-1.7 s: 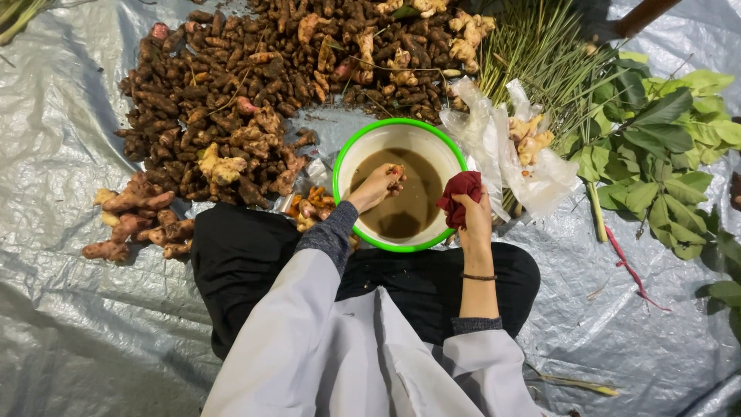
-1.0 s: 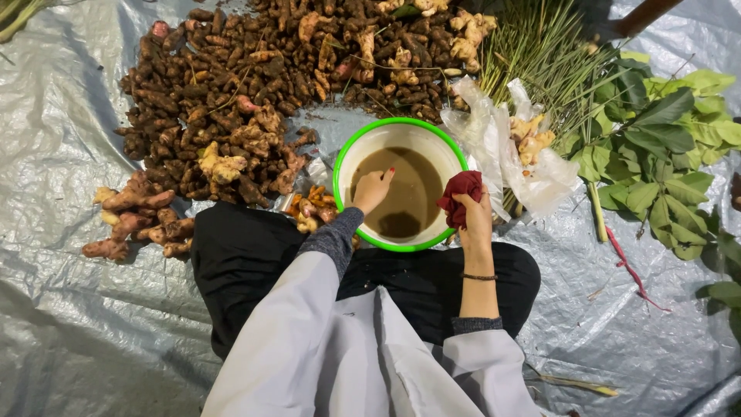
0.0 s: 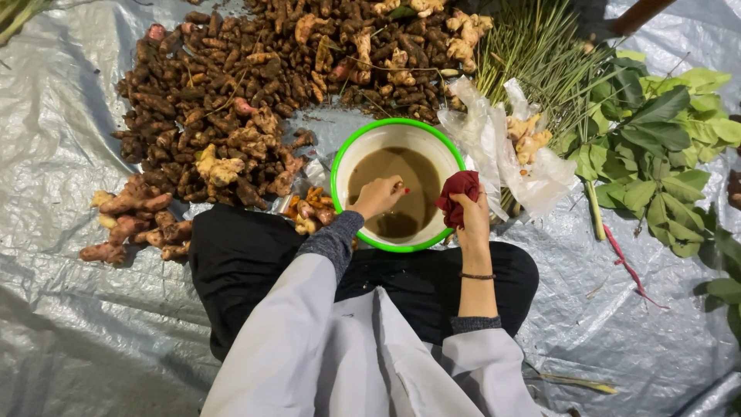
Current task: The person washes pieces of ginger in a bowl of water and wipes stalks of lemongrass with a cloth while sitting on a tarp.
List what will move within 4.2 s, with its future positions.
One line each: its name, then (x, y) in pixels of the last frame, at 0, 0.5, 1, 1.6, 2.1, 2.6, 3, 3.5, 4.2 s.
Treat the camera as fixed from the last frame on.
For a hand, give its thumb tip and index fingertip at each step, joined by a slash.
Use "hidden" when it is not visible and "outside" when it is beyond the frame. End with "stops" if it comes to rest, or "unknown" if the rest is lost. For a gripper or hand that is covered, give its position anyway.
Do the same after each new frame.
small orange-brown ginger piece: (398, 188) (400, 188) (402, 188) (390, 187) (397, 181) (404, 173) (392, 173) (383, 178) (390, 179)
left hand: (407, 190)/(400, 191) (373, 189)/(371, 173) (409, 190)/(406, 197) (393, 185)/(393, 186) (407, 202)/(410, 211) (406, 175)/(410, 161) (387, 152)/(393, 174) (384, 184)/(388, 179) (397, 184)/(398, 177)

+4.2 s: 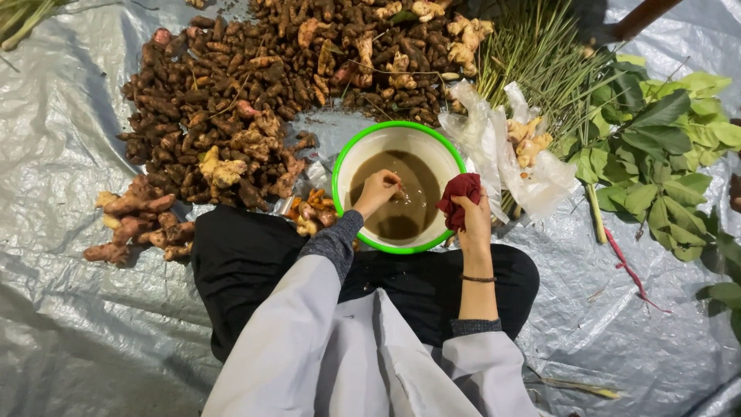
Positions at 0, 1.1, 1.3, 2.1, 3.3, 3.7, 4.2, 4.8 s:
small orange-brown ginger piece: (393, 183) (410, 184) (397, 175) (391, 178) (402, 188) (393, 181) (407, 190) (402, 186)
left hand: (399, 187)/(401, 180) (408, 178)/(408, 174) (393, 156)/(396, 163) (390, 159)/(395, 179) (405, 194)/(409, 188) (391, 177)/(389, 180) (409, 196)/(414, 191) (381, 192)/(383, 187)

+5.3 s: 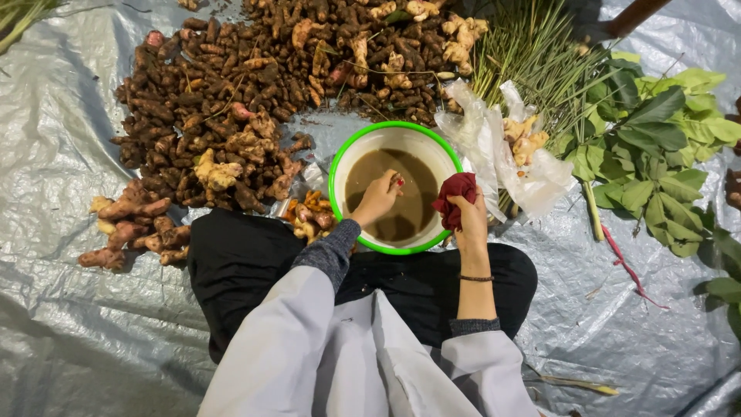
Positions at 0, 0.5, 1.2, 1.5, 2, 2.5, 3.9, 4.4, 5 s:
dark red cloth: (455, 195) (453, 196) (456, 195) (441, 197) (430, 190) (421, 192) (417, 211) (417, 212) (415, 203)
small orange-brown ginger piece: (396, 183) (389, 169) (392, 173) (393, 175) (408, 186) (402, 193) (408, 203) (406, 198) (400, 191)
left hand: (400, 184)/(403, 181) (393, 164)/(395, 174) (375, 189)/(374, 192) (395, 186)/(399, 170) (408, 190)/(410, 176) (402, 199)/(404, 184) (406, 209)/(410, 197) (407, 202)/(410, 191) (398, 196)/(400, 189)
right hand: (450, 198)/(463, 184) (450, 198)/(463, 184) (452, 196)/(466, 184) (448, 181)/(452, 172) (437, 186)/(441, 179) (429, 187)/(427, 185) (429, 185)/(417, 188) (427, 182)/(416, 182) (411, 195)/(419, 188)

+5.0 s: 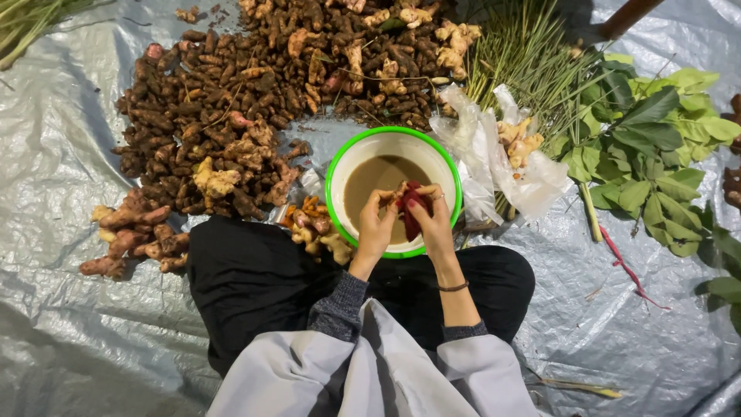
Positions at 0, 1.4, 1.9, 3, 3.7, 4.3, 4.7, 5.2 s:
right hand: (410, 201)/(418, 194) (407, 200)/(416, 199) (426, 194)/(427, 196) (431, 193)/(435, 197) (417, 193)/(427, 194) (422, 190)/(428, 194) (413, 193)/(421, 194) (412, 194)/(418, 196)

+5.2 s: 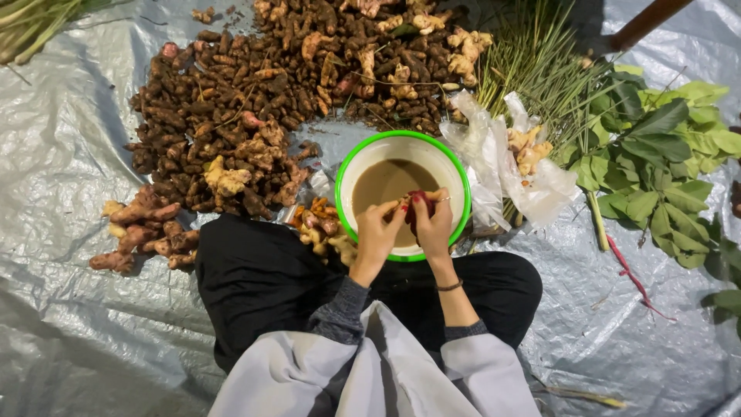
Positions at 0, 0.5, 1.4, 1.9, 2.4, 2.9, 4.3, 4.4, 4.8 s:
small orange-brown ginger piece: (405, 204) (405, 205) (403, 205) (401, 205) (403, 201) (386, 201) (394, 215) stops
left hand: (405, 207)/(403, 203) (400, 207)/(404, 206) (401, 208)/(404, 208) (399, 210)/(398, 200) (394, 202)/(396, 197) (388, 202)/(387, 200) (397, 225)/(398, 205) (401, 228)/(402, 212) (396, 223)/(398, 205)
right hand: (418, 197)/(425, 199) (417, 203)/(425, 200) (412, 204)/(425, 202) (409, 204)/(423, 202) (423, 198)/(428, 205) (393, 217)/(405, 210) (401, 213)/(407, 208) (409, 208)/(415, 205) (407, 204)/(415, 203)

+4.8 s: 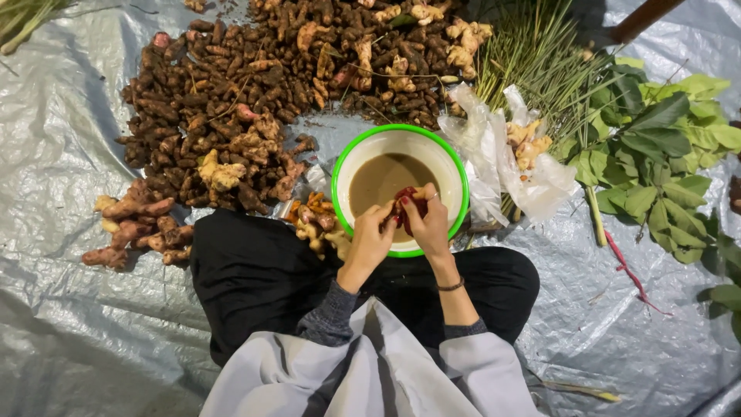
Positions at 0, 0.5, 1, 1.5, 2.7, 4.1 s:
dark red cloth: (409, 206) (407, 206) (411, 214) (408, 215) (418, 206) (413, 221)

